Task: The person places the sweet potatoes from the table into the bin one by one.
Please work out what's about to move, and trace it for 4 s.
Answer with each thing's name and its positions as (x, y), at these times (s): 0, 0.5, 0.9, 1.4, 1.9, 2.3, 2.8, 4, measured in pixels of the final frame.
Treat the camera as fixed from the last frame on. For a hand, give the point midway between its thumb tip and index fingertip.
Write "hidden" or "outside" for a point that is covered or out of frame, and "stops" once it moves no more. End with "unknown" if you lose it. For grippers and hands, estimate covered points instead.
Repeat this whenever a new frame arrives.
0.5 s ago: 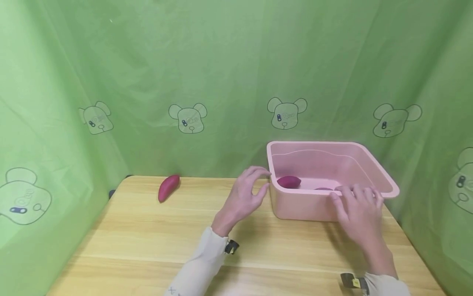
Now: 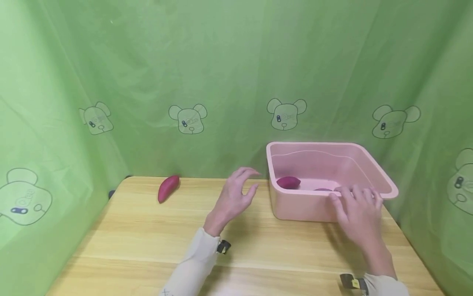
left hand: (270, 179) (260, 179) (252, 180) (241, 180) (231, 180) (223, 180) (216, 179) (199, 177)

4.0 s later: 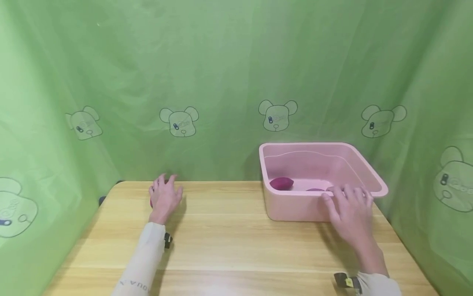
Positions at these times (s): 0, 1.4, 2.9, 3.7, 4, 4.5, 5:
purple sweet potato: (157, 194) (163, 193) (165, 187) (168, 179) stops
left hand: (192, 180) (182, 187) (181, 182) (184, 173) (182, 171) stops

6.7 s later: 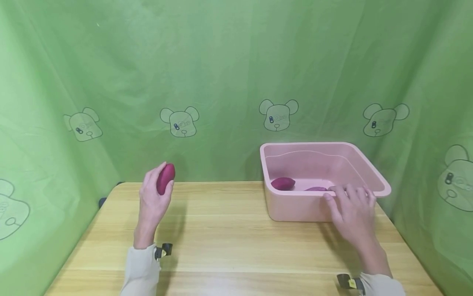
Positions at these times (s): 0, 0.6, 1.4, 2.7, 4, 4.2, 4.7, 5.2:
purple sweet potato: (166, 178) (165, 178) (169, 178) (179, 179) (188, 180) (193, 183) (197, 182) (200, 180)
left hand: (182, 172) (182, 171) (187, 171) (198, 172) (207, 174) (212, 175) (216, 175) (219, 173)

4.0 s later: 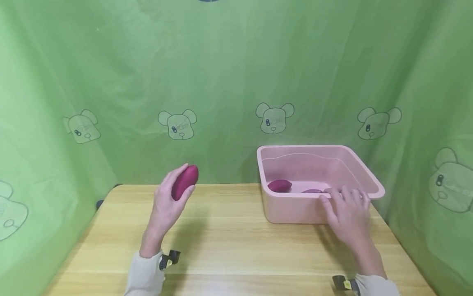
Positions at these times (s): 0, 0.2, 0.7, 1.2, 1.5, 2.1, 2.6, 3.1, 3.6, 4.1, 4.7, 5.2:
purple sweet potato: (185, 182) (190, 185) (194, 183) (197, 182) (199, 181) (203, 180) (208, 179) (215, 178) (220, 179) (225, 177) (232, 177) (239, 177)
left hand: (204, 175) (209, 177) (213, 177) (216, 175) (218, 174) (222, 173) (227, 173) (233, 172) (237, 173) (242, 172) (249, 172) (255, 172)

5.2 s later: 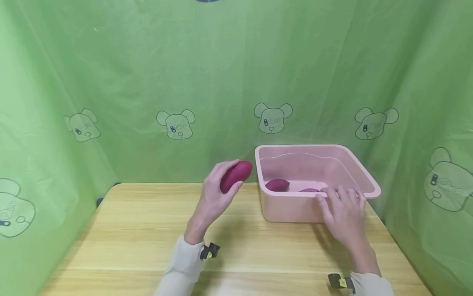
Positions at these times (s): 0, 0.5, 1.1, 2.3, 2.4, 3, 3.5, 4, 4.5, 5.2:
purple sweet potato: (236, 176) (243, 175) (250, 175) (261, 173) (262, 173) (265, 173) (270, 172) (274, 174) (279, 175) (283, 178)
left hand: (252, 171) (258, 170) (265, 170) (275, 169) (276, 169) (279, 169) (281, 169) (286, 171) (291, 173) (295, 175)

